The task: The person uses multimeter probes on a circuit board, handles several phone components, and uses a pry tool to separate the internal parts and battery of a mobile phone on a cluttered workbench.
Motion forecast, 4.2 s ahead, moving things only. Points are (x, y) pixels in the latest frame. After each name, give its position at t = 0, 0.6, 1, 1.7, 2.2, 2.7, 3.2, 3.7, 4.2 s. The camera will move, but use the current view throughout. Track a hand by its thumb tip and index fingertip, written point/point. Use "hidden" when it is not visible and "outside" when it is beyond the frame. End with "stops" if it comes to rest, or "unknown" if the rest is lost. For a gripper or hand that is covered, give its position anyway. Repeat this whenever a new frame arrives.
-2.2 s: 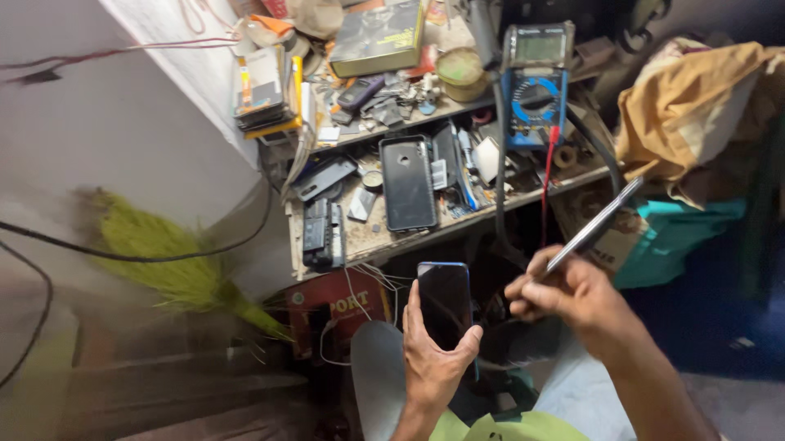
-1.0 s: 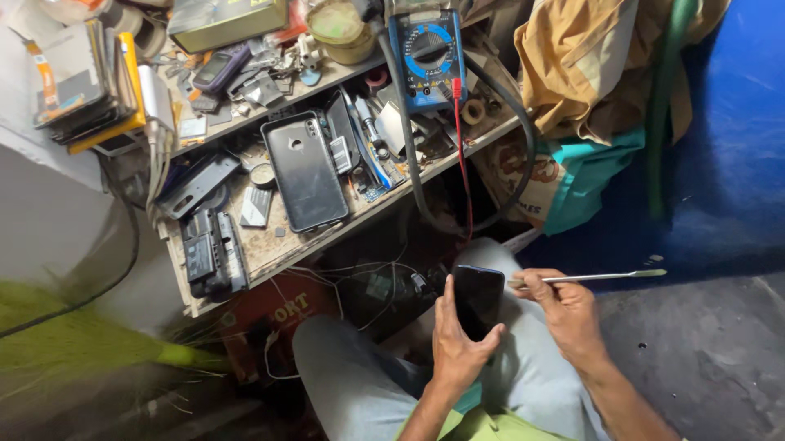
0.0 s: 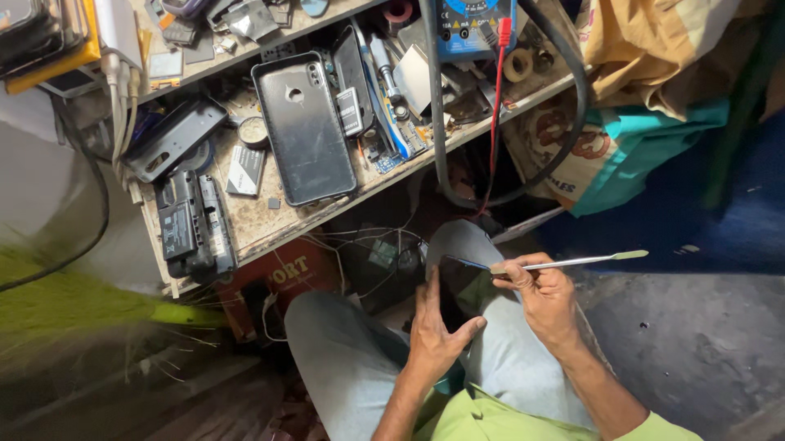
metal pry tool: (569, 262) (558, 254) (550, 274) (543, 282) (542, 298) (531, 280) (521, 268) (538, 229) (534, 226)
left hand: (482, 322)/(432, 264) (480, 323)/(432, 263) (478, 327)/(432, 263) (469, 326)/(429, 262) (468, 326)/(428, 262) (469, 327)/(430, 262) (470, 330)/(437, 261) (450, 330)/(457, 259) (449, 328)/(468, 260)
right hand: (514, 267)/(504, 268) (502, 258)/(497, 260) (494, 267)/(494, 263) (485, 276)/(484, 268) (484, 280)/(487, 271) (470, 272)/(472, 264) (461, 264)/(462, 256) (491, 256)/(486, 254) (496, 258)/(490, 256)

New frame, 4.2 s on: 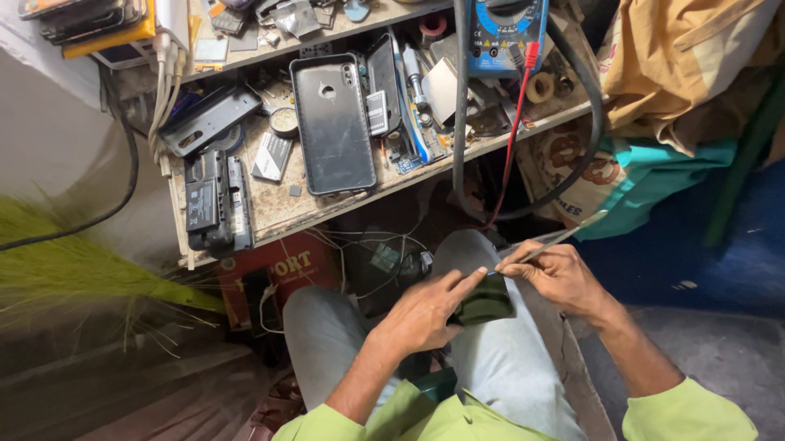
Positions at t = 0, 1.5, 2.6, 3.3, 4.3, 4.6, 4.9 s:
metal pry tool: (549, 243) (577, 295) (586, 288) (570, 300) (581, 280) (579, 280) (562, 272)
left hand: (458, 332)/(483, 268) (481, 331)/(450, 264) (486, 331)/(455, 262) (491, 331)/(453, 267) (496, 327)/(451, 266) stops
right hand: (509, 270)/(504, 268) (519, 285)/(521, 283) (531, 281)/(528, 281) (516, 285)/(520, 289) (526, 272)/(526, 275) (523, 271)/(523, 274) (512, 271)/(513, 275)

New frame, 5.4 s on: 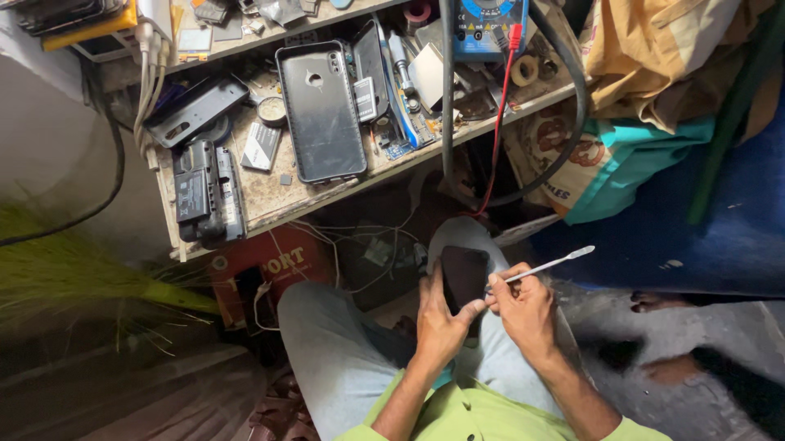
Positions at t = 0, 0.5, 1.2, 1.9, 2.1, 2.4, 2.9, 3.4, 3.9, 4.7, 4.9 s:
blue-edged smartphone: (465, 288) (464, 290) (463, 290) (468, 302) (469, 309) (471, 296) (481, 301) (505, 311) (497, 281) (471, 278) (469, 275)
metal pry tool: (540, 268) (534, 288) (509, 324) (551, 325) (549, 305) (555, 306) (563, 312) (594, 320) (562, 351) (540, 352) (541, 352)
left hand: (482, 304)/(435, 257) (471, 295)/(438, 258) (466, 292)/(435, 257) (483, 308)/(467, 265) (482, 322)/(464, 271) (488, 321)/(453, 259) (488, 331)/(475, 260) (496, 344)/(534, 277) (520, 308)/(456, 252) (499, 290)/(450, 247) (499, 284)/(443, 249)
right hand: (494, 276)/(496, 281) (490, 302)/(492, 306) (483, 336)/(489, 339) (507, 293)/(499, 276) (498, 278)/(489, 258) (504, 288)/(491, 265) (517, 314)/(500, 275) (545, 310)/(522, 286) (516, 342)/(521, 296) (501, 337)/(502, 301) (506, 332)/(501, 299)

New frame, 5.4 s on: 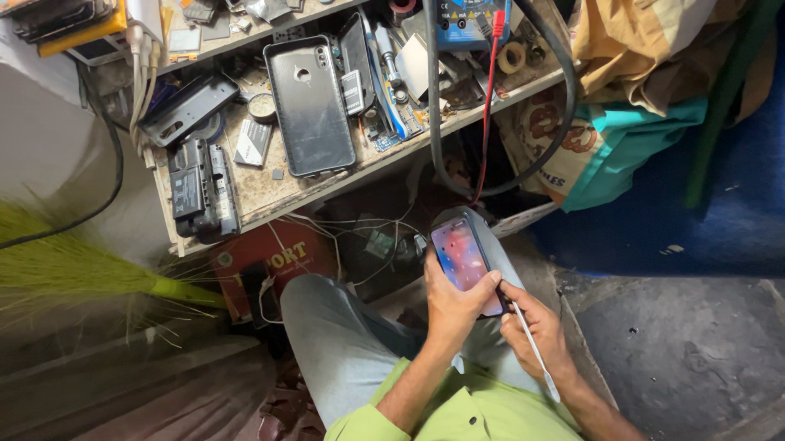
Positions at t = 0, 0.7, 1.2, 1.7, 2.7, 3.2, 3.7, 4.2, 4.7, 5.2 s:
blue-edged smartphone: (467, 266) (442, 266) stops
metal pry tool: (534, 345) (554, 329) (551, 319) (536, 330) (512, 327) (511, 339) (521, 312) (520, 309) (519, 303) (518, 299)
left hand: (496, 276)/(437, 237) (467, 269)/(442, 255) (468, 268)/(431, 245) (469, 269)/(421, 240) (458, 273)/(434, 250) (457, 278)/(432, 251) (455, 277)/(430, 249) (457, 279)/(421, 245) (460, 280)/(408, 241) (467, 280)/(406, 243)
right hand: (502, 319)/(500, 286) (505, 311)/(495, 297) (502, 309)/(496, 298) (493, 313)/(488, 302) (473, 295)/(472, 282) (473, 302)/(472, 287) (474, 290)/(474, 275) (473, 286)/(473, 272) stops

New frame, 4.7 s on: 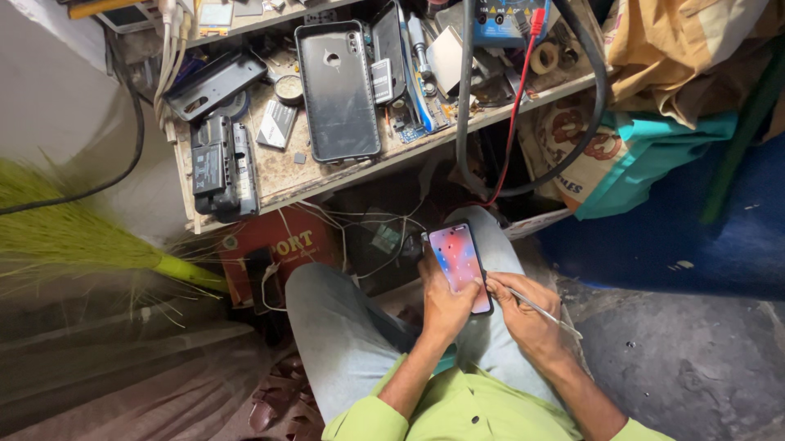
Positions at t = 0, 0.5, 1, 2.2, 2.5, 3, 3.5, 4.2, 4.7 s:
metal pry tool: (537, 309) (536, 305) (533, 300) (549, 288) (548, 288) (535, 289) (531, 295) (528, 290) (543, 285)
left hand: (476, 281)/(426, 238) (484, 282)/(424, 239) (485, 280)/(424, 240) (493, 288)/(427, 240) (491, 289)/(425, 239) (489, 286)/(422, 240) (489, 286)/(424, 239) (492, 282)/(425, 238) (494, 290)/(427, 241)

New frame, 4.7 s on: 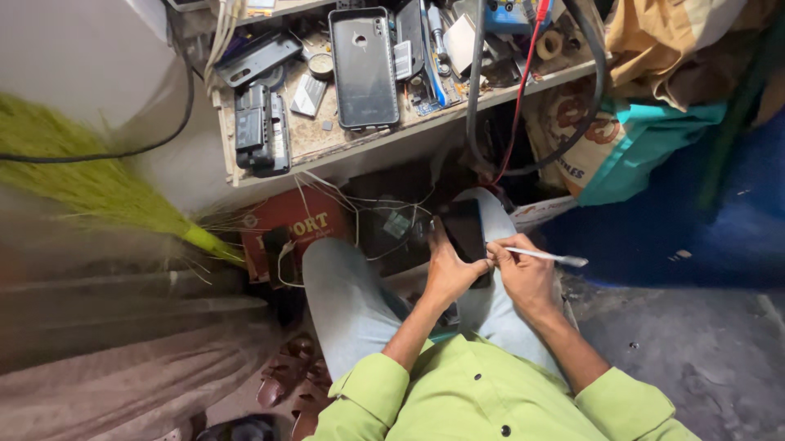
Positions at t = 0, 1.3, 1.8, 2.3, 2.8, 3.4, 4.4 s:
blue-edged smartphone: (466, 239) (474, 253) stops
metal pry tool: (537, 254) (560, 233) (558, 242) (546, 264) (555, 257) (565, 240) (543, 250)
left hand: (492, 261)/(431, 215) (454, 283)/(470, 228) (450, 279)/(470, 231) (454, 280)/(472, 230) (446, 278)/(471, 233) (442, 277)/(470, 235) (446, 269)/(473, 234)
right hand: (494, 245)/(494, 247) (508, 235)/(503, 233) (500, 240)/(502, 236) (496, 244)/(501, 238) (499, 252)/(500, 247) (510, 245)/(508, 243) (496, 246)/(498, 240)

